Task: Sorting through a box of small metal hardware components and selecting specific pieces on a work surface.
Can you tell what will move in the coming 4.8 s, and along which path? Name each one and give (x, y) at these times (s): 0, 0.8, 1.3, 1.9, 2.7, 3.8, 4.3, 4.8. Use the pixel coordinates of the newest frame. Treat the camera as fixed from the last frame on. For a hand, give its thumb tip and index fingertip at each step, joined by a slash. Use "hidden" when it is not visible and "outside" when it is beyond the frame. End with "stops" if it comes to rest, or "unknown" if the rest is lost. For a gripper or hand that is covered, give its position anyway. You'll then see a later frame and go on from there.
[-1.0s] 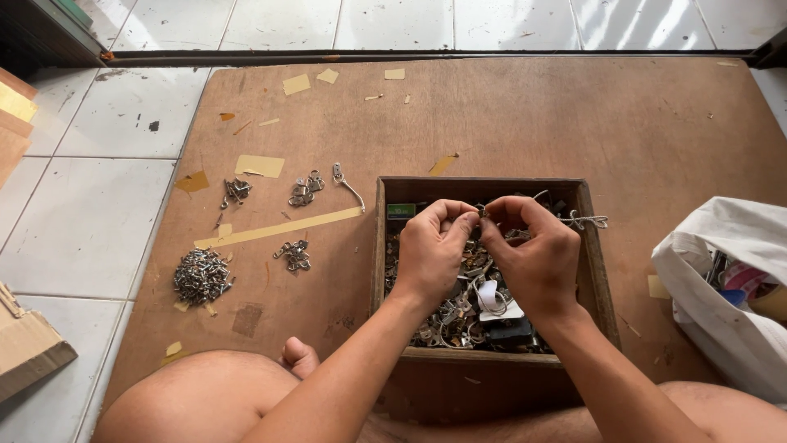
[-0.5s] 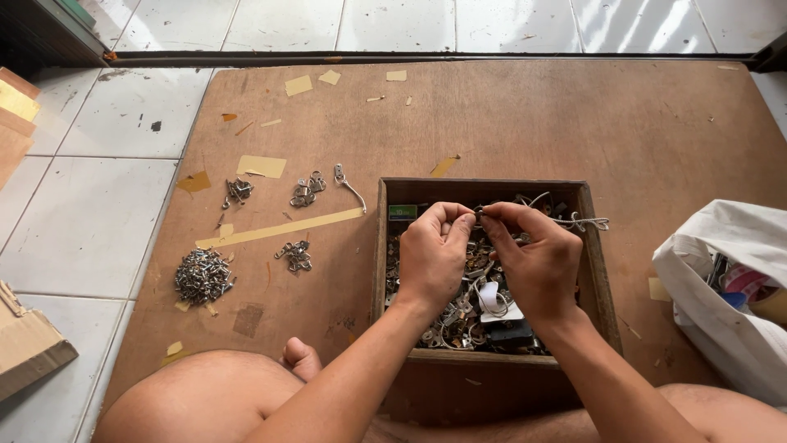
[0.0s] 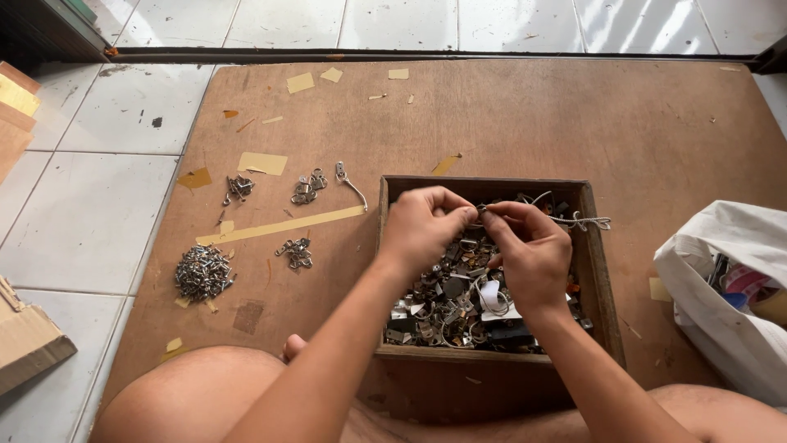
small silver metal hanger plate: (478, 212) hidden hidden hidden (439, 208) (444, 227) (453, 232) (463, 219)
small metal fitting with tied cord: hidden hidden hidden (475, 253) (494, 247) (485, 236) (494, 217) (491, 213)
left hand: (471, 216)/(472, 209) (459, 304)/(452, 289) (406, 244)/(421, 243) (464, 263)/(473, 265) (428, 225)/(433, 232) (450, 197)/(447, 227) (457, 211)/(461, 225) (484, 228)/(487, 205)
right hand: (483, 214)/(488, 207) (495, 223)/(482, 218) (464, 307)/(461, 293) (482, 248)/(477, 248) (486, 291)/(478, 287) (490, 236)/(480, 245) (495, 219)/(497, 230) (497, 214)/(491, 226)

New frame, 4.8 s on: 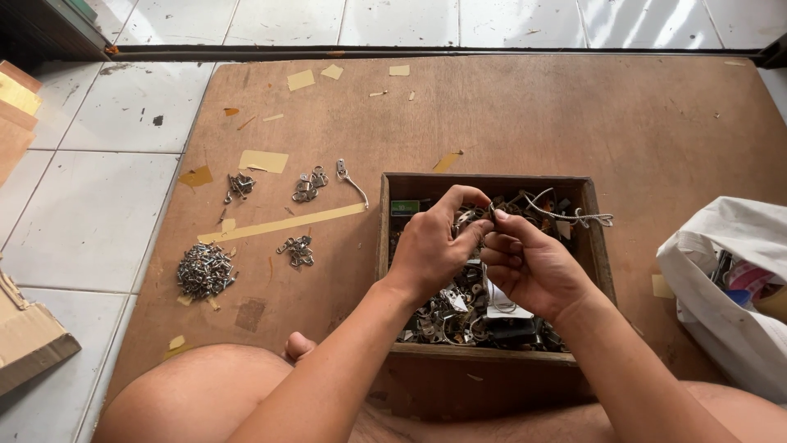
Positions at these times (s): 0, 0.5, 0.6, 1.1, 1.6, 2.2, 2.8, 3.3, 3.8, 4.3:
left hand: (483, 227)/(486, 203) (481, 209)/(482, 199) (473, 205)/(476, 198) (476, 220)/(474, 213) (483, 231)/(482, 223) (484, 224)/(479, 218) (489, 210)/(488, 214) (489, 208)/(490, 217) (482, 214)/(492, 221) (476, 219)/(489, 212)
right hand: (496, 213)/(490, 224) (500, 220)/(472, 214) (500, 244)/(475, 212) (498, 230)/(492, 200) (501, 222)/(507, 188) (498, 217)/(500, 190) (493, 227)/(489, 203) (481, 229)/(484, 203) (487, 224)/(490, 209) (498, 222)/(497, 207)

